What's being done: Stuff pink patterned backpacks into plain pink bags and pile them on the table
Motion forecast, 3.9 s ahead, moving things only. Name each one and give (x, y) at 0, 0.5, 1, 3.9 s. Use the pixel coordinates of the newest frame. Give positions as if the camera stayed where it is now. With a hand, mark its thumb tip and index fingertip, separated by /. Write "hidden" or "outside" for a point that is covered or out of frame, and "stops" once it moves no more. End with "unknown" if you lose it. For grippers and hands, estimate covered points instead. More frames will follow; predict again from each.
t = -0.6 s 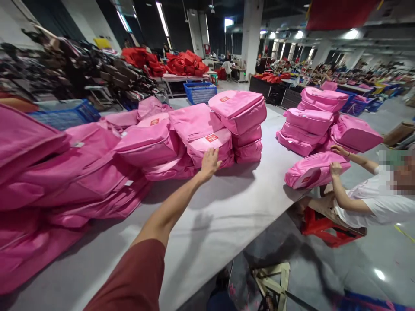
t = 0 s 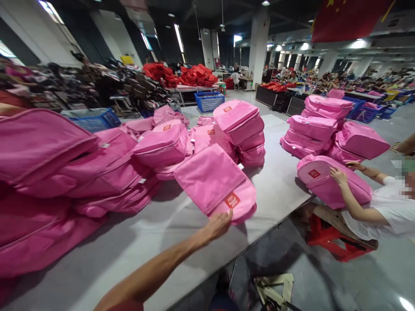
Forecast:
plain pink bag with red logo: (215, 183) (245, 242) (211, 233) outside
left hand: (225, 222)/(231, 212) (242, 267)/(245, 265) (204, 233)/(195, 247) outside

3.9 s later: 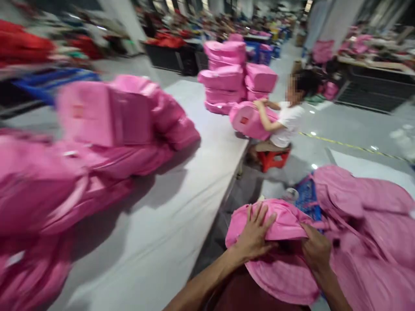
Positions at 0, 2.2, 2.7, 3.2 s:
pink checkered backpack: (282, 275) (292, 190) (277, 192) (275, 203)
plain pink bag with red logo: (271, 225) (276, 213) (276, 208) (281, 221)
left hand: (274, 244)/(274, 212) (283, 178)/(275, 188) (266, 175)/(257, 181) (258, 196)/(251, 206)

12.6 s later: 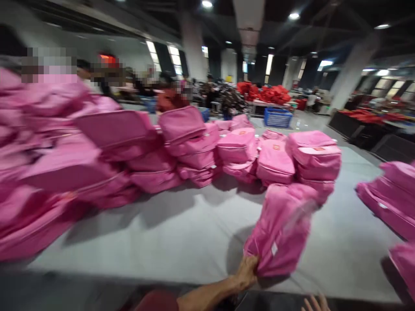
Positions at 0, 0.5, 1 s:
plain pink bag with red logo: (282, 229) (306, 252) (300, 263)
left hand: (264, 274)/(265, 267) outside (286, 278)/(281, 268)

